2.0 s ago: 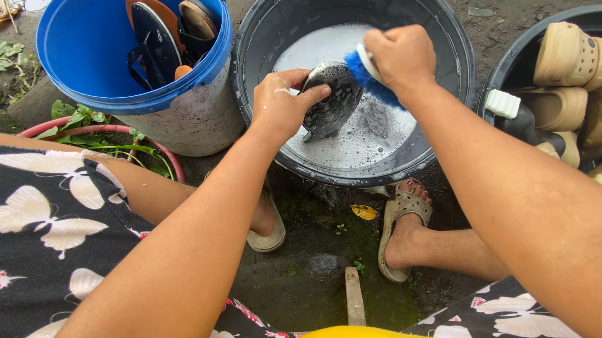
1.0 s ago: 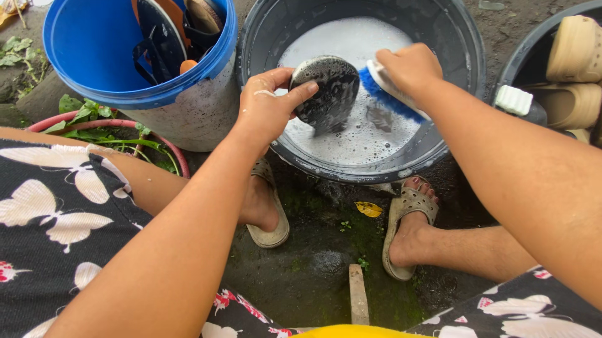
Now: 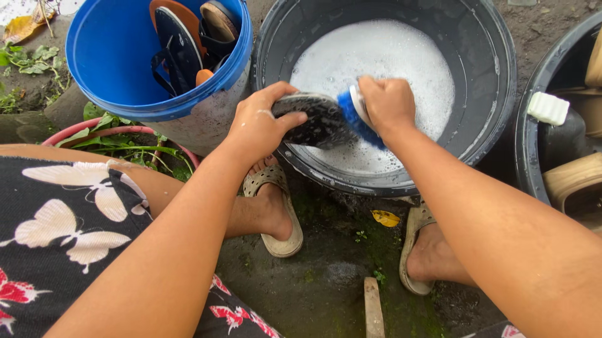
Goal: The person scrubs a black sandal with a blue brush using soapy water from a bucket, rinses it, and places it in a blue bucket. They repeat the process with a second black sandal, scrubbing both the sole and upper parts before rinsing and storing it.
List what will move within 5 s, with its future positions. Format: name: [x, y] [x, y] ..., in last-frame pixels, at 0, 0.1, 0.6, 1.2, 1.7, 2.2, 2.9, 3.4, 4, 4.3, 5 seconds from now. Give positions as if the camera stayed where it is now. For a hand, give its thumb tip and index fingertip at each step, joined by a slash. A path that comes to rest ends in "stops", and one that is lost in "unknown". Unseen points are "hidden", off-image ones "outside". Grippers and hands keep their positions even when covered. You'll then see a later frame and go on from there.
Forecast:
black flip-flop sandal: [316, 121] [314, 121] [313, 123] [317, 119] [314, 120] [316, 122] [314, 128] [338, 79] [323, 90] [317, 115] [320, 128]
blue and white scrub brush: [360, 115] [360, 117] [357, 118] [323, 87] [413, 104] [320, 94] [365, 138] [366, 96] [386, 72] [410, 119] [337, 112]
left hand: [305, 117]/[299, 95] [303, 118]/[297, 97] [302, 116]/[295, 96] [300, 114]/[292, 94] [298, 119]/[292, 100] [299, 114]/[292, 93] [303, 124]/[296, 106] [351, 117]/[351, 92] [285, 58]/[273, 40] [294, 93]/[285, 77] [303, 109]/[299, 99]
right hand: [362, 76]/[365, 104] [359, 76]/[364, 102] [354, 76]/[356, 101] [331, 60]/[338, 83] [383, 100]/[391, 109] [339, 69]/[346, 93] [360, 101]/[363, 122] [368, 52]/[358, 77] [371, 86]/[375, 74] [397, 119]/[407, 112] [339, 77]/[341, 102]

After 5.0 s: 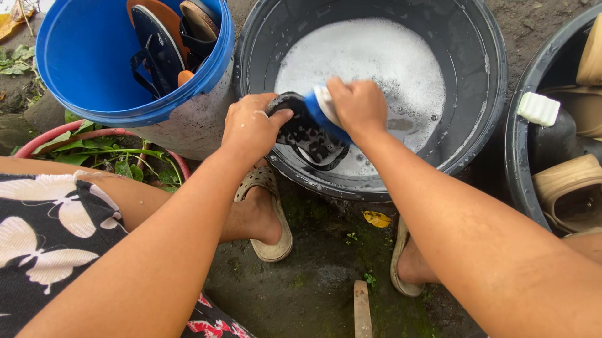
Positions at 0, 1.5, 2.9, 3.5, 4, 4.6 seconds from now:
black flip-flop sandal: [310, 131] [309, 134] [301, 123] [304, 124] [307, 128] [308, 116]
blue and white scrub brush: [328, 114] [328, 107] [301, 82] [381, 128] [301, 74] [350, 99]
left hand: [291, 112]/[287, 101] [287, 119]/[281, 110] [276, 105]/[276, 84] [279, 109]/[274, 90] [291, 103]/[290, 87] [289, 101]/[283, 75]
right hand: [329, 77]/[333, 103] [326, 76]/[335, 99] [315, 59]/[320, 89] [364, 125]/[362, 124] [310, 27]/[321, 61] [348, 54]/[356, 91]

